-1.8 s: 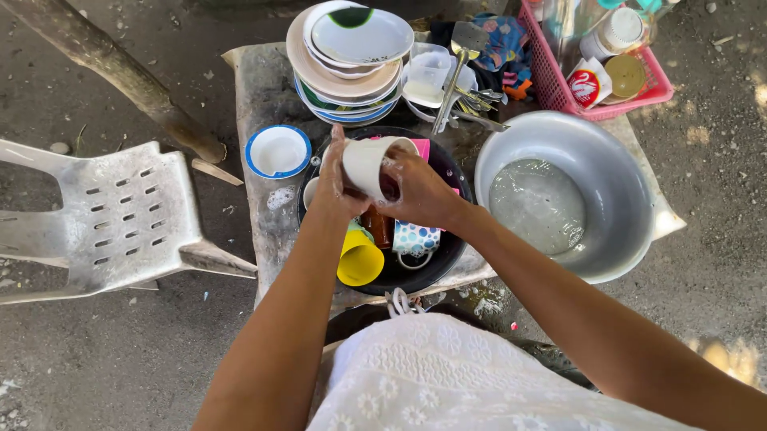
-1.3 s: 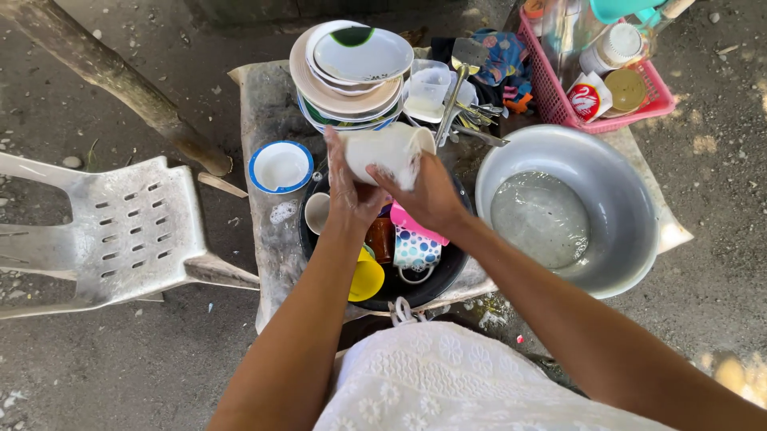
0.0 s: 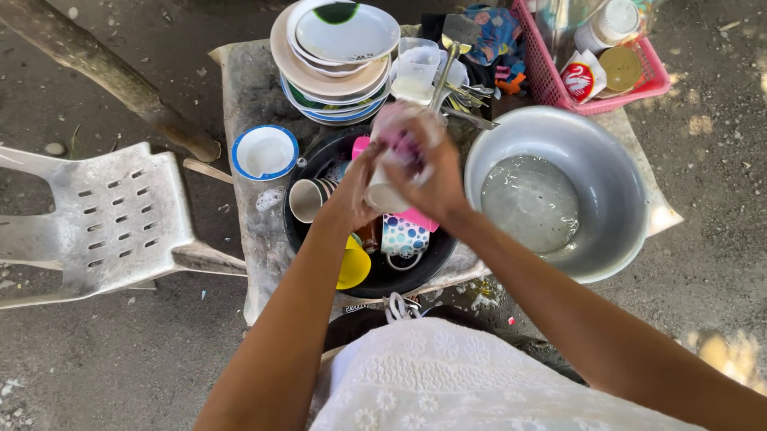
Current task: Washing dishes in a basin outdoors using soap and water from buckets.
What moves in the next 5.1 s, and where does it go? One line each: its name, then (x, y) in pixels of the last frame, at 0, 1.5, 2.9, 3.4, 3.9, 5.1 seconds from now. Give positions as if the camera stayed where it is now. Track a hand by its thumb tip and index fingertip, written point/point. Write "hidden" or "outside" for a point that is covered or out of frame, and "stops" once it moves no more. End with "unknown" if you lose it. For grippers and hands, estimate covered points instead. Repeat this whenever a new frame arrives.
white plastic tumbler: (386, 189) (400, 191) (384, 142) (400, 158) (398, 163) (394, 161)
pink scrubbing cloth: (403, 138) (407, 131) (377, 144) (429, 103) (451, 98) (361, 150)
left hand: (376, 148)/(399, 157) (383, 140)/(417, 146) (381, 123)/(412, 130) (394, 149)/(415, 151) (407, 184)/(422, 175) (392, 132)/(419, 145)
right hand: (384, 157)/(401, 121) (386, 156)/(396, 128) (349, 147)/(377, 125) (397, 115)/(422, 74) (414, 89)/(428, 81) (342, 169)/(382, 119)

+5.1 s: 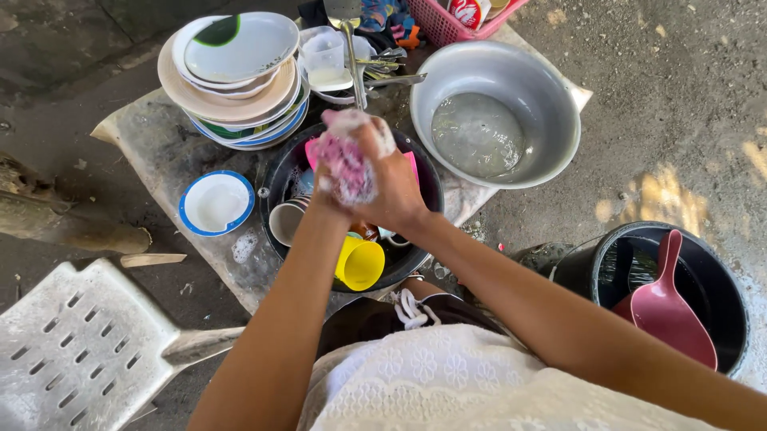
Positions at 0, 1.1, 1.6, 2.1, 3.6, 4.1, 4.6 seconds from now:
white plastic tumbler: (357, 162) (355, 155) (355, 157) (376, 199) (273, 201) (255, 208) (252, 201)
pink scrubbing cloth: (343, 162) (350, 158) (359, 185) (361, 120) (318, 198) (311, 197) (304, 196)
left hand: (344, 135)/(372, 136) (346, 145)/(371, 141) (364, 152)/(389, 152) (374, 174)/(391, 174) (239, 190)/(252, 183) (227, 182)/(252, 183) (253, 196)/(278, 195)
right hand: (331, 189)/(350, 123) (339, 187)/(338, 134) (352, 205)/(342, 154) (349, 147)/(355, 100) (341, 215)/(331, 210) (313, 201)/(312, 202) (317, 201)/(296, 203)

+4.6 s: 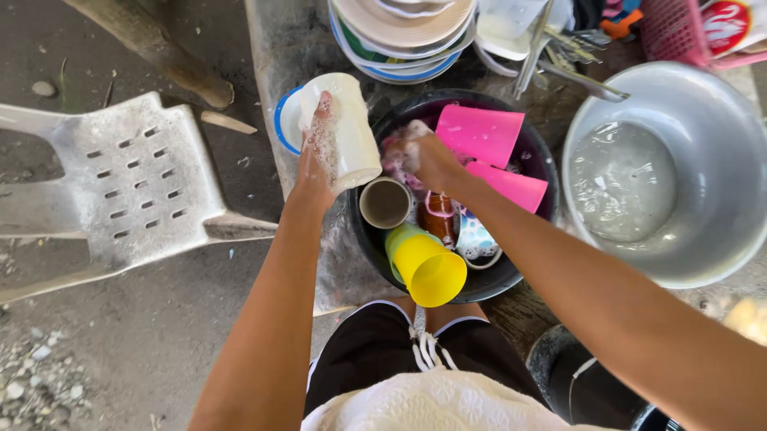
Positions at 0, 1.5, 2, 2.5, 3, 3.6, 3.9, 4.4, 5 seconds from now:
white plastic tumbler: (343, 134) (456, 171) (458, 166) (473, 202) (484, 202) (459, 161) (456, 159) (489, 160) (497, 176)
pink scrubbing cloth: (398, 156) (457, 175) (504, 129) (532, 136) (544, 142) (528, 169) (504, 208) (514, 196) (531, 197)
left hand: (348, 132)/(371, 137) (441, 129)/(478, 144) (448, 136)/(488, 151) (496, 183)/(500, 184) (512, 220)/(502, 203) (428, 133)/(437, 137) (423, 122)/(429, 132) (446, 113)/(465, 119) (491, 136)/(493, 142)
right hand: (408, 168)/(386, 159) (435, 216)/(447, 166) (509, 127)/(517, 108) (500, 133)/(515, 116) (504, 138)/(556, 125) (537, 150)/(516, 145) (459, 238)/(473, 189) (464, 201)/(491, 166) (488, 221)/(494, 179)

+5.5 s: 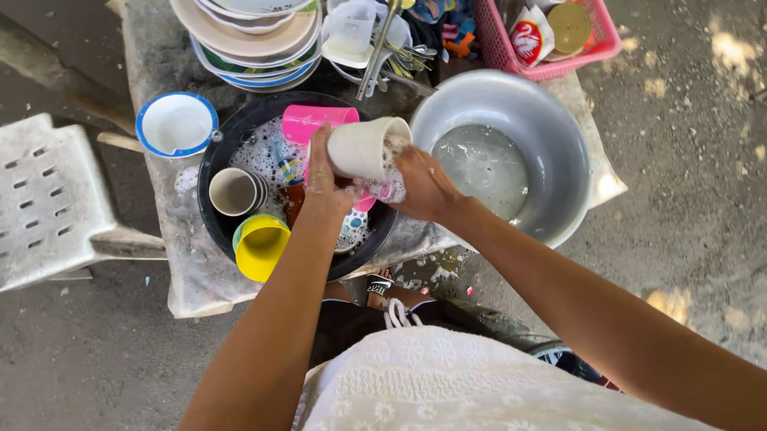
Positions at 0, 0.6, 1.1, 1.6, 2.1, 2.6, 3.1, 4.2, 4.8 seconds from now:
white plastic tumbler: (367, 147) (341, 144) (295, 165) (309, 176) (307, 157) (314, 159) (287, 151) (196, 143) (211, 149)
pink scrubbing cloth: (386, 177) (367, 185) (354, 126) (295, 141) (344, 122) (336, 104) (270, 164) (271, 132) (271, 146)
left hand: (321, 121)/(346, 131) (288, 111)/(300, 111) (198, 131)/(269, 114) (328, 191)/(313, 171) (305, 155)/(322, 149) (297, 132)/(322, 135) (262, 128)/(297, 132) (181, 148)/(218, 145) (177, 132)/(196, 143)
right hand: (373, 195)/(372, 167) (345, 184)/(333, 158) (321, 128)/(326, 124) (283, 172)/(273, 129) (316, 85)/(320, 91) (340, 56)/(335, 72) (260, 186)/(254, 160) (291, 158)/(283, 152) (288, 154)/(262, 133)

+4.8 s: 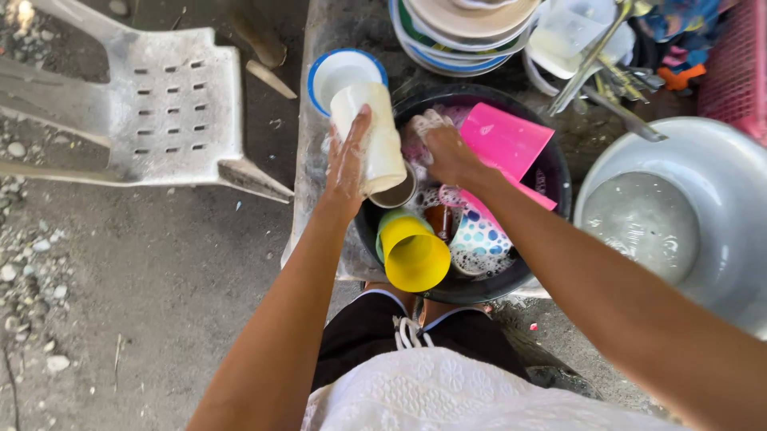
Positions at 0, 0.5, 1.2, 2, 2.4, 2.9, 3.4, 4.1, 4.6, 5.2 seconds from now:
white plastic tumbler: (370, 138) (450, 149) (431, 157) (462, 246) (490, 208) (500, 208) (555, 209) (646, 254) (628, 225) (628, 225)
pink scrubbing cloth: (416, 141) (423, 186) (426, 196) (475, 162) (531, 165) (544, 164) (565, 251) (601, 266) (548, 205) (477, 170)
pink plastic tumbler: (506, 140) (506, 140) (506, 140) (506, 140) (506, 140) (506, 140) (506, 140) (506, 140) (515, 156) (439, 162)
left hand: (354, 117)/(351, 120) (421, 157)/(446, 137) (423, 124)/(467, 134) (440, 157)/(473, 169) (484, 178)/(488, 177) (510, 184)/(493, 160) (487, 153)/(496, 169) (472, 155)/(460, 160) (469, 179)/(494, 122) (446, 153)/(417, 114)
right hand: (430, 156)/(412, 124) (392, 196)/(404, 177) (405, 211)/(422, 171) (444, 169)/(448, 146) (530, 128)/(527, 127) (536, 124)/(537, 133) (578, 200)/(556, 214) (639, 249)/(635, 255) (586, 187)/(558, 192) (494, 182)/(484, 164)

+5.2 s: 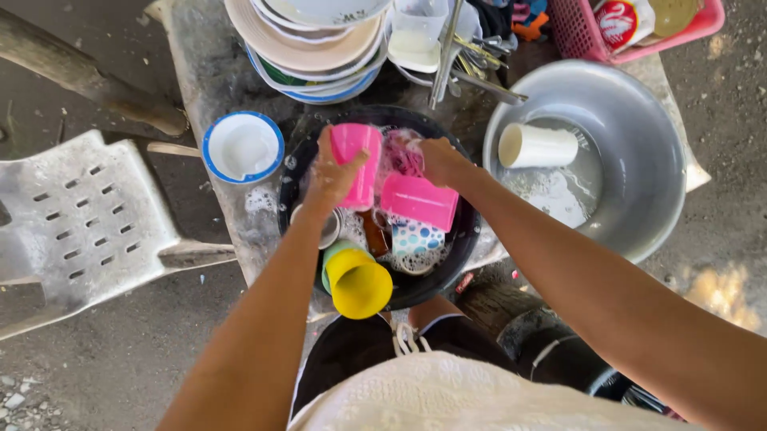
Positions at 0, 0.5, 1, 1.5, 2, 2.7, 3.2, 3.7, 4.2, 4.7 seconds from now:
pink scrubbing cloth: (405, 153) (417, 164) (411, 150) (376, 169) (370, 161) (389, 150) (378, 147) (385, 149) (375, 180) (406, 114)
pink plastic tumbler: (355, 164) (363, 168) (364, 161) (361, 149) (368, 167) (334, 175) (343, 169) (346, 172) (388, 154) (369, 173)
left hand: (366, 151)/(328, 124) (375, 156)/(334, 134) (346, 140)/(363, 139) (360, 139)/(389, 137) (369, 152)/(394, 132) (316, 150)/(328, 148) (328, 155)/(338, 147) (335, 151)/(345, 146) (381, 171)/(388, 156) (346, 148)/(380, 139)
right hand: (424, 158)/(410, 145) (432, 171)/(417, 159) (409, 158)/(417, 133) (340, 184)/(360, 152) (356, 195)/(357, 146) (392, 177)/(377, 162) (397, 168)/(379, 156) (390, 153)/(390, 143) (353, 203)/(367, 179) (383, 120)/(384, 108)

